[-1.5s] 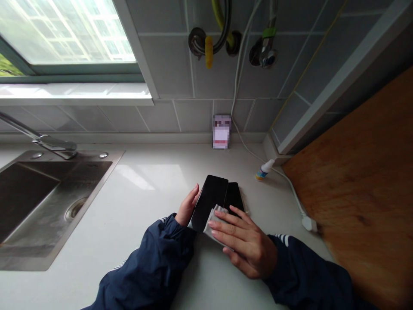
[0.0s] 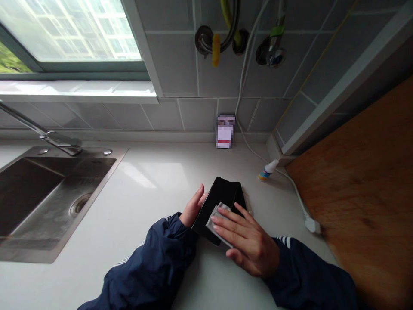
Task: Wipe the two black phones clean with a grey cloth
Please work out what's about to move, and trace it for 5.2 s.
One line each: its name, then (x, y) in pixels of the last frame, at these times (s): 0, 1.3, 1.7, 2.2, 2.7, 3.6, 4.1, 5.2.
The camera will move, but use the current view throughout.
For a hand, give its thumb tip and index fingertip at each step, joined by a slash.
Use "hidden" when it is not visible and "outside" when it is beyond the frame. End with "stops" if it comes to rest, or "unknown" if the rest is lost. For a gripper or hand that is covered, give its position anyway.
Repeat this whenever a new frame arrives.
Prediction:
black phone: (215, 209) (217, 214) (218, 216) (219, 216) (222, 221) (221, 223) (219, 215) (223, 227)
grey cloth: (220, 223) (215, 229) (234, 198) (221, 218) (220, 216) (227, 208) (230, 205) (228, 210)
left hand: (204, 184)/(226, 189) (206, 186)/(228, 194) (207, 187)/(234, 196) (203, 186)/(230, 197) (205, 189)/(234, 205) (206, 190)/(237, 200) (204, 189)/(234, 197) (216, 197)/(241, 204)
right hand: (228, 254)/(214, 229) (222, 285)/(208, 241) (233, 220)/(227, 197) (222, 256)/(213, 222) (217, 260)/(211, 221) (224, 242)/(220, 208) (229, 232)/(225, 204) (226, 245)/(222, 212)

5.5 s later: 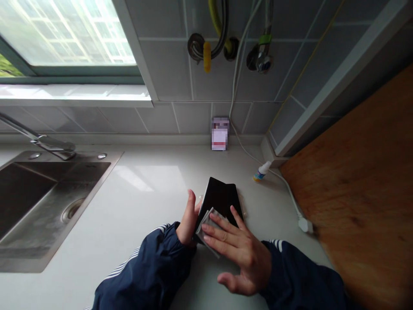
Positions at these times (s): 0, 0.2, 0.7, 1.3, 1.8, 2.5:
black phone: (215, 213) (208, 209) (216, 216) (214, 215) (212, 212) (220, 227)
grey cloth: (212, 231) (209, 229) (217, 218) (213, 225) (207, 234) (227, 208)
left hand: (193, 189)/(223, 196) (189, 188)/(220, 193) (206, 193)/(229, 200) (201, 190)/(228, 197) (191, 189)/(225, 195) (213, 200)/(236, 209)
right hand: (218, 281)/(206, 239) (218, 285)/(204, 244) (217, 247)/(211, 219) (216, 259)/(207, 229) (215, 291)/(201, 249) (226, 231)/(221, 207)

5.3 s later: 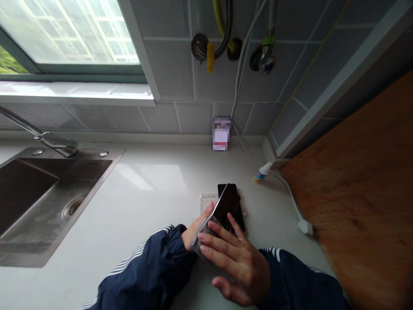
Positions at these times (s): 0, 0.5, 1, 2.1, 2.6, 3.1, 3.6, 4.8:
black phone: hidden (218, 223) (219, 225) (219, 228) (219, 227) (217, 224) (214, 221) (212, 211)
grey cloth: (206, 238) (220, 216) (230, 204) (236, 197) (237, 198) (237, 198) stops
right hand: (215, 282)/(201, 250) (224, 242)/(216, 217) (232, 224)/(225, 202) (238, 215)/(232, 193) (240, 214)/(235, 193) (239, 214)/(234, 192) (240, 212)/(234, 191) (237, 215)/(229, 197)

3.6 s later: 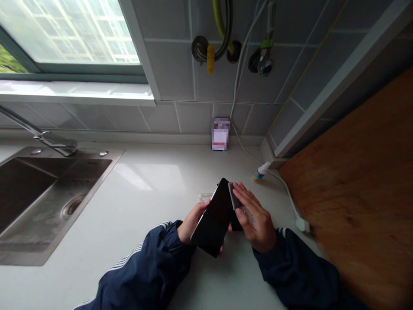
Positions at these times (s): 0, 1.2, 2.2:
black phone: (214, 220) (212, 210) hidden
left hand: (210, 198)/(232, 219) (204, 195)/(229, 209) unknown
right hand: (239, 211)/(233, 190) (236, 213)/(228, 196) (236, 229)/(225, 203)

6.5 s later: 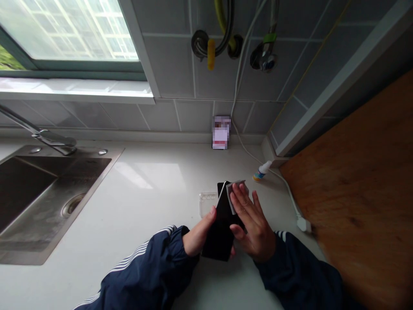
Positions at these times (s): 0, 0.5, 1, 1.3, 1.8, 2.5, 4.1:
black phone: (223, 223) (224, 223) (219, 215) (224, 224) (217, 214) (221, 223) (208, 208)
grey cloth: (237, 197) (234, 198) (236, 197) (228, 207) (229, 204) (226, 211) (210, 209)
left hand: (213, 204)/(242, 233) (224, 209)/(236, 204) (209, 200)/(239, 224) (218, 210)/(229, 198) (205, 198)/(232, 202) (205, 196)/(241, 213) (206, 201)/(203, 194)
right hand: (232, 227)/(232, 195) (228, 234)/(230, 197) (231, 228)/(233, 195) (223, 247)/(222, 206) (227, 235)/(225, 204) (229, 254)/(219, 213) (240, 201)/(231, 198)

